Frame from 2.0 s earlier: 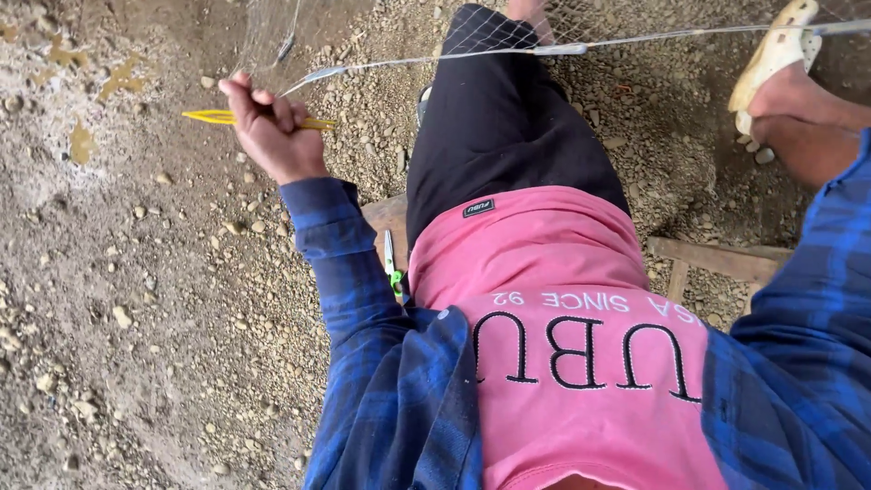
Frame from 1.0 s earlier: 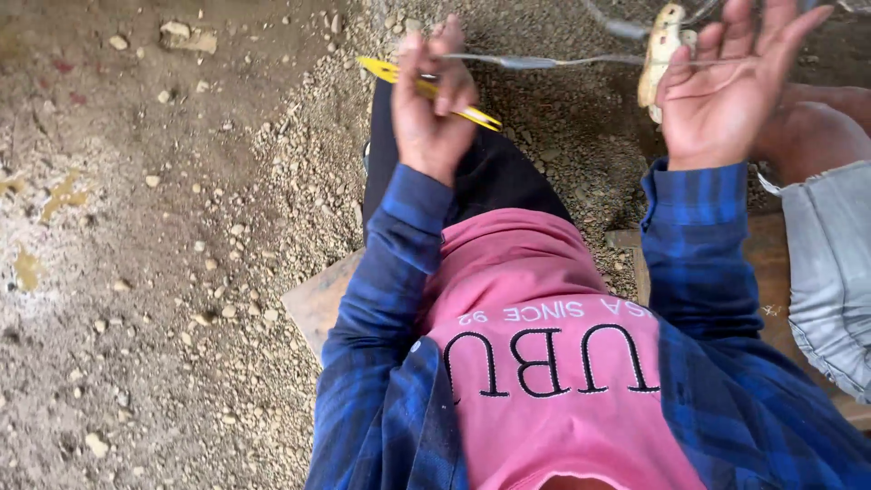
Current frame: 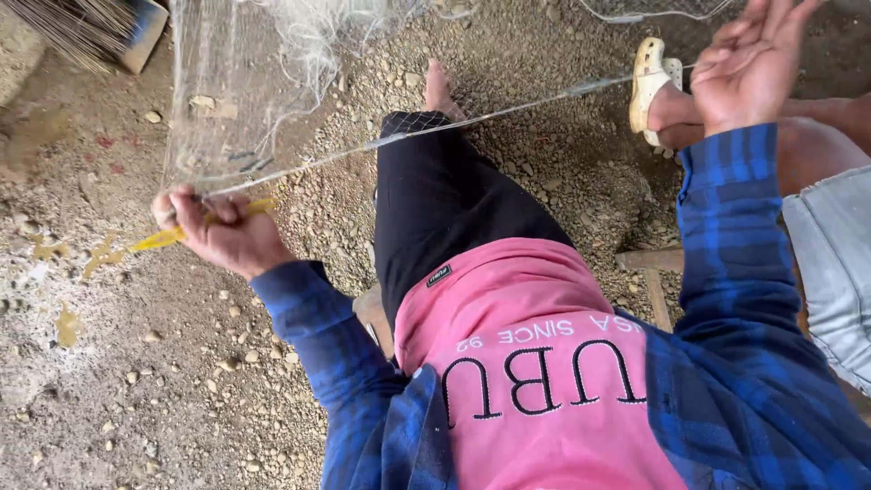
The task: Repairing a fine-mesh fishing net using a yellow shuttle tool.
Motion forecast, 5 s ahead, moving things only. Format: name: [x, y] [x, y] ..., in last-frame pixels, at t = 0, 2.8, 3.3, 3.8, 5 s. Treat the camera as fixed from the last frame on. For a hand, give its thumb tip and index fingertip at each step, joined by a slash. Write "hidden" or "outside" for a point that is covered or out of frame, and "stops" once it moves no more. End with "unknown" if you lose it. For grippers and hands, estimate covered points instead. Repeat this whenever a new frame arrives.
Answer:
yellow netting shuttle: [201, 225] [266, 166] [203, 186] [343, 142] [418, 96]
fine-mesh fishing net with weighted line: [395, 82] [319, 68] [324, 73] [324, 56] [513, 65]
left hand: [173, 194]/[166, 203] [242, 137]/[251, 143] [180, 159]/[196, 176] [340, 121]/[331, 119] [427, 63]/[442, 65]

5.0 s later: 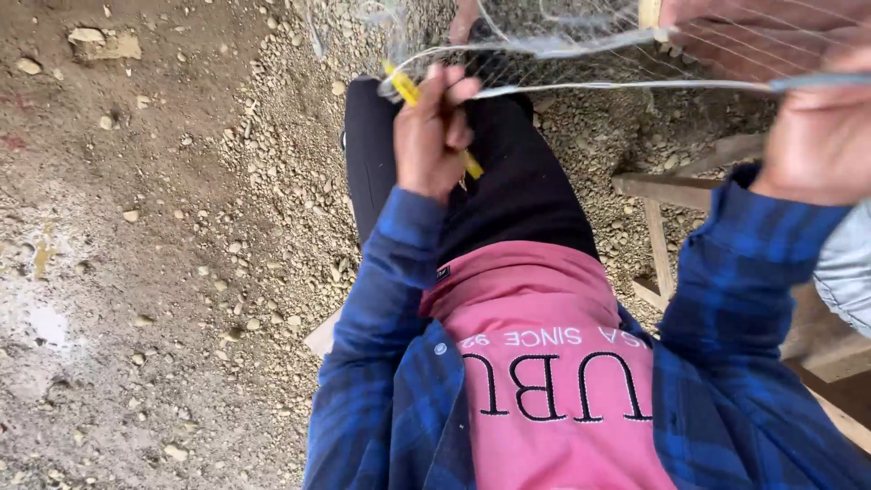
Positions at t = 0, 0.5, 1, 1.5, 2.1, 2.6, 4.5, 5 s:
yellow netting shuttle: [431, 118] [467, 174] [548, 95] [541, 89] [523, 180] [353, 120] [202, 384] [283, 244]
fine-mesh fishing net with weighted line: [558, 54] [543, 93] [618, 68] [611, 72] [668, 77] [587, 56] [373, 165] [411, 89]
left hand: [440, 70]/[461, 69] [490, 154]/[483, 124] [586, 106]/[635, 51] [584, 61]/[623, 39] [542, 151]/[569, 160] [324, 92]/[312, 69] [198, 322]/[182, 328] [258, 217]/[266, 220]
right hand: outside [857, 92]/outside outside outside outside outside unknown

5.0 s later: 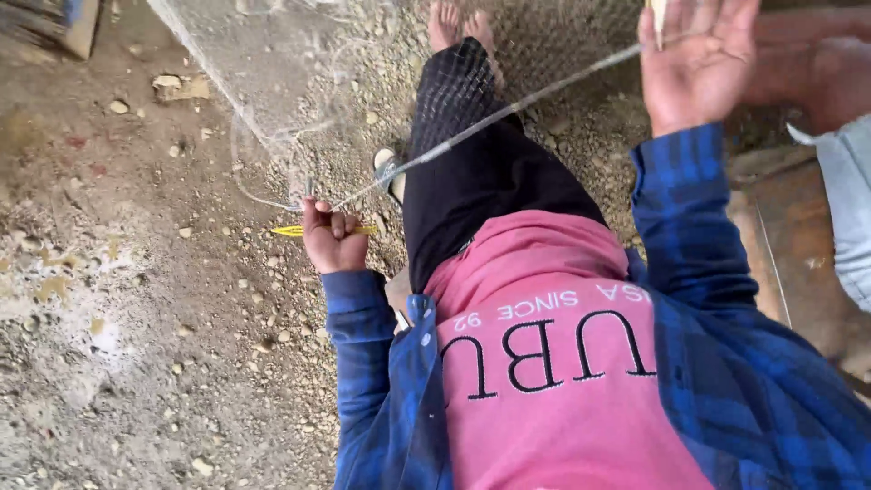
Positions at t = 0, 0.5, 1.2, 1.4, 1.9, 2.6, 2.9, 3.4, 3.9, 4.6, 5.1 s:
yellow netting shuttle: [324, 230] [335, 218] [497, 127] [514, 119] [517, 119] [484, 126] [474, 159] [509, 152] [523, 137] [431, 186] [432, 187]
fine-mesh fishing net with weighted line: [435, 88] [437, 64] [432, 5] [455, 9] [560, 3] [500, 23] [499, 37] [480, 52] [504, 53] [441, 78] [472, 81]
left hand: [305, 206]/[312, 208] [316, 189]/[321, 187] [528, 99]/[524, 110] [546, 90]/[550, 74] [542, 98]/[530, 50] [530, 104]/[523, 80] [511, 132]/[509, 131] [522, 127]/[519, 101] [528, 98]/[541, 67] [444, 146]/[453, 129] [442, 141]/[463, 146]
right hand: [754, 9]/outside outside [571, 31]/[514, 77] [609, 4]/[568, 14] [785, 2]/outside [677, 18]/outside [676, 4]/outside [601, 40]/[555, 45] [628, 54]/[586, 56] [565, 72]/[526, 51] [598, 57]/[550, 28]

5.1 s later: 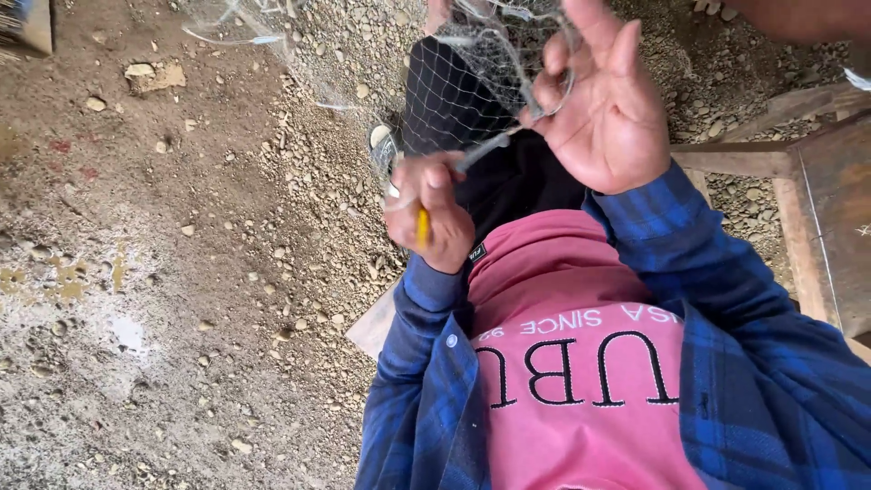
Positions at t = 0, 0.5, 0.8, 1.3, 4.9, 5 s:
yellow netting shuttle: [423, 225] [366, 177] [487, 245] [422, 162] [287, 273] [286, 273]
fine-mesh fishing net with weighted line: [463, 82] [454, 68] [439, 106] [551, 58] [434, 111] [435, 112]
left hand: [431, 168]/[459, 166] [380, 123]/[422, 135] [473, 219]/[468, 237] [398, 132]/[382, 112] [255, 253]/[252, 246] [256, 253]/[252, 247]
right hand: [632, 35]/outside [523, 119]/outside [535, 117]/outside outside [658, 54]/[655, 46] [658, 54]/[655, 46]

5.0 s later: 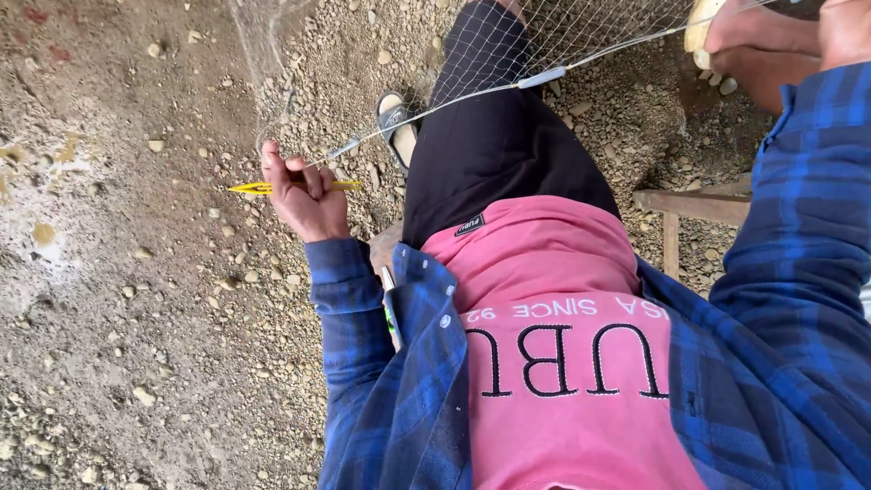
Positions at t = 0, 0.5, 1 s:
yellow netting shuttle: [293, 186] [303, 189] [463, 157]
fine-mesh fishing net with weighted line: [504, 54] [486, 59] [473, 77]
left hand: [269, 157]/[267, 148] [282, 158]/[284, 150] [475, 119]/[488, 112]
right hand: [716, 55]/[716, 47] [692, 55]/[691, 62] [586, 98]/[510, 146]

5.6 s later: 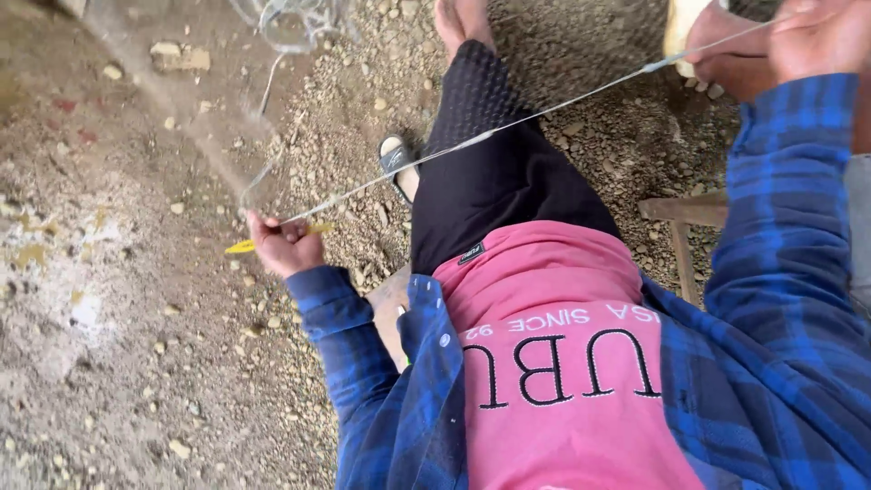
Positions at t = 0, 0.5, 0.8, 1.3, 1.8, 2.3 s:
yellow netting shuttle: [278, 238] [290, 234] [290, 225] [335, 201] [483, 127] [334, 130]
fine-mesh fishing net with weighted line: [449, 88] [463, 88] [454, 97] [448, 93] [524, 81] [555, 48]
left hand: [249, 217]/[257, 220] [259, 209]/[273, 215] [263, 205]/[261, 197] [321, 173]/[319, 164] [476, 90]/[471, 80] [290, 106]/[284, 94]

